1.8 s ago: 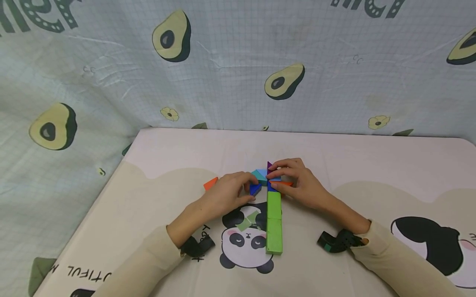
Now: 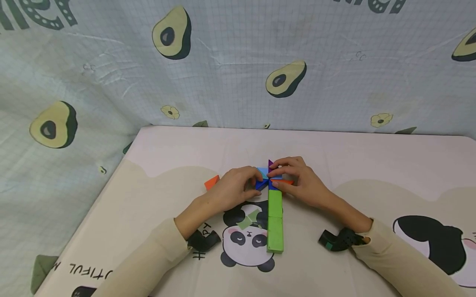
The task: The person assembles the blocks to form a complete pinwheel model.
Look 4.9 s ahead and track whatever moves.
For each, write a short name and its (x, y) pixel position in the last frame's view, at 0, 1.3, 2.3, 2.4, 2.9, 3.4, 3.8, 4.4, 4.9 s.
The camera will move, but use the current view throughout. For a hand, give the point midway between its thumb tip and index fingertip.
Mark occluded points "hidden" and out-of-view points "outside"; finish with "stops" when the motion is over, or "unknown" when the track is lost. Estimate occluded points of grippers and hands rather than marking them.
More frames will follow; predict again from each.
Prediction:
orange triangular block: (212, 182) (213, 184) (213, 185) (213, 185) (214, 184) (215, 182) (224, 183) (244, 185) (256, 193)
left hand: (258, 188) (209, 183) (211, 191) (211, 191) (211, 189) (212, 187) (220, 188) (240, 190) (254, 199)

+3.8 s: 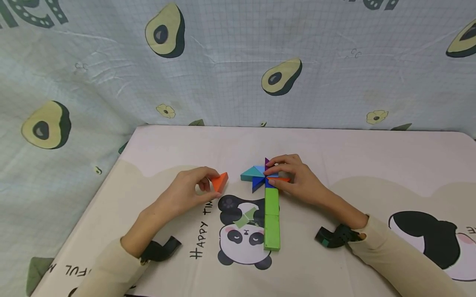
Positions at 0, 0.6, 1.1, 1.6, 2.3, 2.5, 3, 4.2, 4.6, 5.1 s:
orange triangular block: (220, 182) (240, 184) (252, 192) (251, 198) (255, 196) (257, 194) (256, 193) (260, 193) stops
left hand: (217, 187) (237, 189) (250, 198) (250, 204) (249, 205) (251, 203) (249, 198) (252, 193) stops

